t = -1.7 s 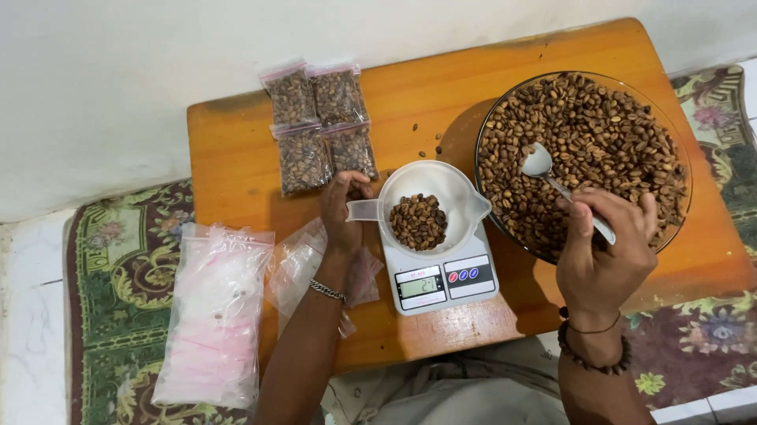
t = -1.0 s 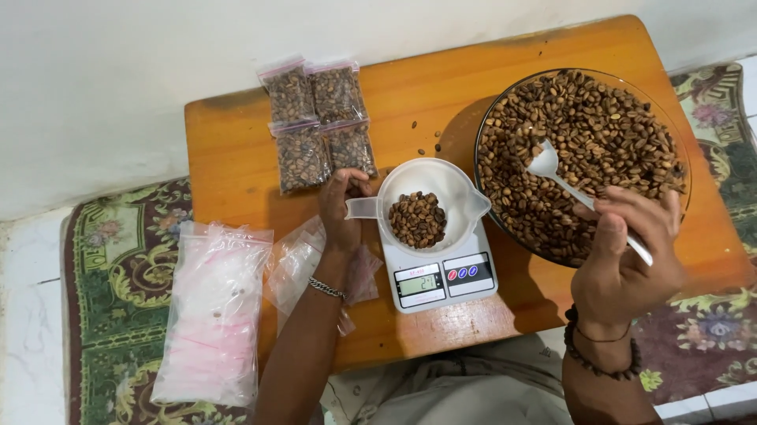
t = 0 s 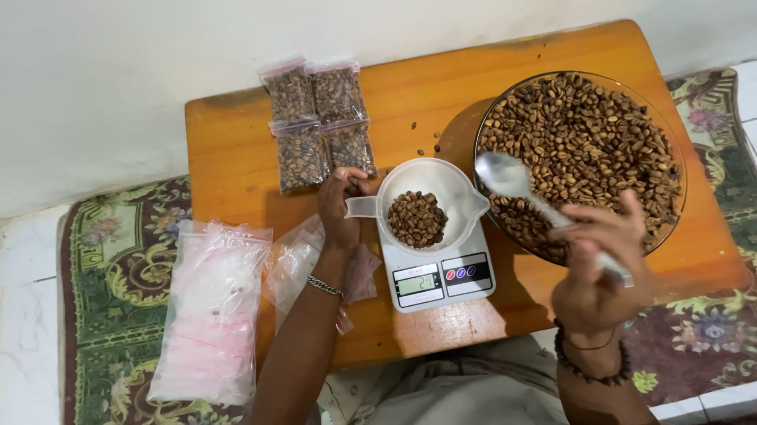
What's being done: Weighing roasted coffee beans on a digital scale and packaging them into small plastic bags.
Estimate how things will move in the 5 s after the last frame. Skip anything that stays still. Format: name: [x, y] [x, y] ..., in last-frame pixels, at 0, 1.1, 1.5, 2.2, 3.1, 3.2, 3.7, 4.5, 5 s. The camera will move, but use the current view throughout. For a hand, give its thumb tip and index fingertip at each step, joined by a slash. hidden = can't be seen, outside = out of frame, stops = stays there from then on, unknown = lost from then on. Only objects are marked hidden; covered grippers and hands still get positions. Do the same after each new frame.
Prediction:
metal spoon: [548, 213] [558, 197] [535, 221] [611, 180] [582, 200] [558, 214] [497, 228] [626, 181] [594, 198]
right hand: [584, 236]/[573, 232] [586, 204]/[578, 205] [580, 246]/[567, 237] [638, 195]/[625, 184] [630, 217]/[616, 209] [617, 234]/[602, 230] [534, 256]/[519, 252] [652, 194]/[637, 186] [636, 208]/[626, 203]

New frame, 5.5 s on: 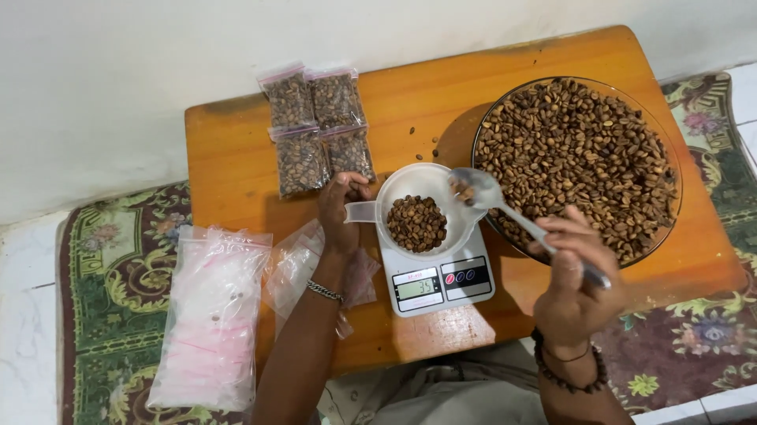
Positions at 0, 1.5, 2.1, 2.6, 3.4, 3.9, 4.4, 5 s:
metal spoon: [525, 224] [545, 225] [557, 216] [559, 220] [575, 215] [553, 213] [597, 258] [597, 258]
right hand: [561, 248]/[554, 240] [592, 253]/[583, 240] [606, 232]/[588, 228] [608, 227]/[587, 226] [636, 228]/[604, 216] [595, 205]/[567, 212] [621, 274]/[608, 288] [369, 285]/[360, 284]

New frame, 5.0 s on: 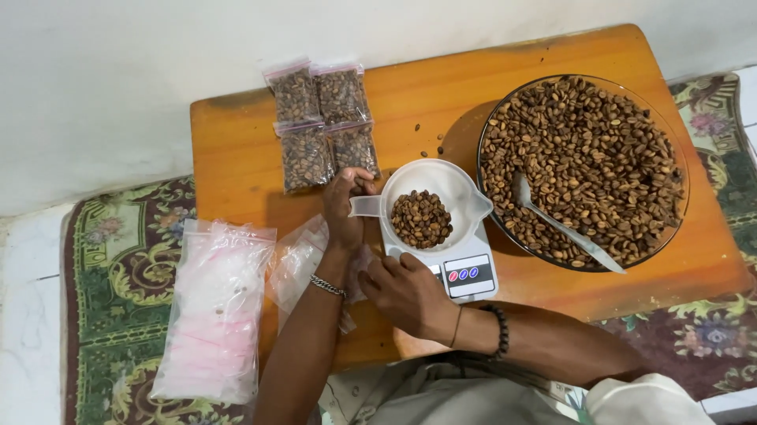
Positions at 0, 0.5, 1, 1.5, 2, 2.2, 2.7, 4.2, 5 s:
small clear zip bag: [361, 274] [363, 281] [385, 221] [408, 196] [407, 187] [408, 180] [415, 166] [417, 209] [416, 243]
left hand: [346, 171]/[370, 177] [347, 172]/[371, 177] [349, 173]/[371, 178] [348, 174]/[372, 181] [347, 176]/[370, 182] [344, 176]/[363, 179] [284, 182]/[288, 180] [416, 235]/[411, 225] [413, 236]/[395, 235]
right hand: [374, 277]/[365, 276] [379, 288]/[371, 279] [444, 209]/[447, 211] [447, 184]/[449, 153] [446, 176]/[448, 145] [455, 167]/[457, 154] [454, 171]/[447, 150] [444, 193]/[424, 182] [411, 191]/[397, 155]

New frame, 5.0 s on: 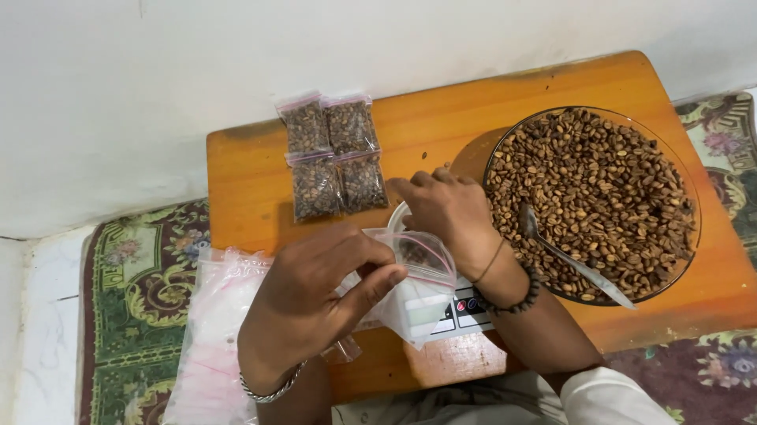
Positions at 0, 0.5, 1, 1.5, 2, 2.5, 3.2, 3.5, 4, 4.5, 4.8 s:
clear plastic measuring cup: [431, 236] [425, 218] [504, 146] [510, 159] [494, 148] [493, 147] [488, 148] [486, 148] [482, 147] stops
small clear zip bag: [408, 283] [410, 285] [429, 255] [439, 254] stops
left hand: [406, 277]/[388, 275] [402, 276]/[386, 276] [427, 259]/[410, 252] [441, 244]/[420, 240] [446, 242]/[428, 240] [446, 241]/[428, 241] [443, 237]/[420, 241] stops
right hand: [412, 218]/[398, 184] [459, 186]/[442, 158] [562, 164]/[578, 101] [572, 186]/[594, 128] [558, 177]/[565, 132] [557, 168]/[562, 124] [556, 181]/[556, 135] [558, 188]/[555, 139] [548, 192]/[544, 140] [543, 189]/[539, 136] [538, 184]/[538, 132]

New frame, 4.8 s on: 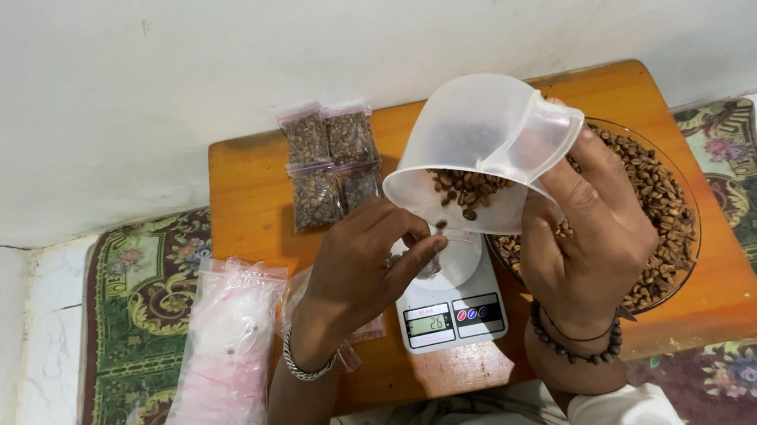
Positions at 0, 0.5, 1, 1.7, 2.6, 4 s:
right hand: [537, 191]/[535, 141] [537, 197]/[527, 158] [529, 196]/[524, 155] [526, 200]/[524, 159] [524, 198]/[522, 163] [508, 195]/[515, 170]

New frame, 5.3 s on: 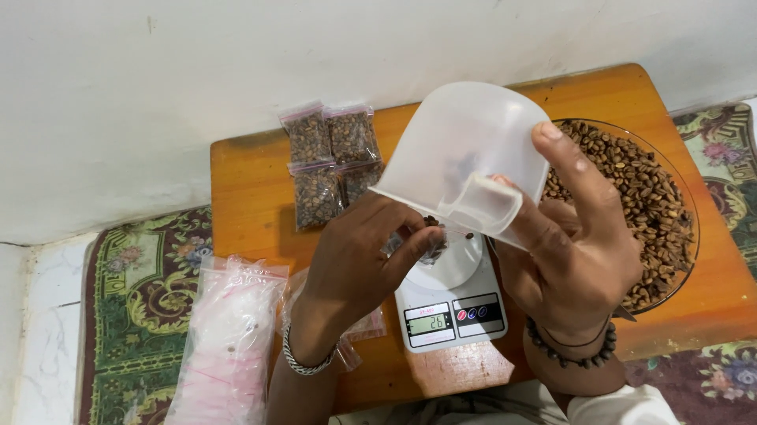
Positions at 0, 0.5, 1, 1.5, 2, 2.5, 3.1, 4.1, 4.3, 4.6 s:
clear plastic measuring cup: [466, 161] [479, 156] [421, 223] [418, 232] [425, 232] stops
small clear zip bag: [431, 246] [431, 242] [406, 252] [408, 247] [408, 235] [426, 233] [438, 230] [424, 253] [421, 256] [420, 258]
left hand: [442, 237]/[420, 240] [442, 241]/[420, 239] [402, 274]/[382, 272] [405, 266]/[382, 265] [405, 256]/[384, 253] [409, 241]/[368, 162] [445, 261]/[438, 203] [440, 259]/[428, 237] [439, 257]/[427, 246] [433, 258]/[427, 248]
right hand: [489, 197]/[494, 184] [529, 176]/[539, 174] [459, 181]/[455, 180] [442, 203]/[457, 196] [444, 230]/[428, 189] [456, 220]/[438, 199] [492, 216]/[485, 201] [452, 251]/[457, 235] [444, 254]/[447, 236] [440, 261]/[444, 228]

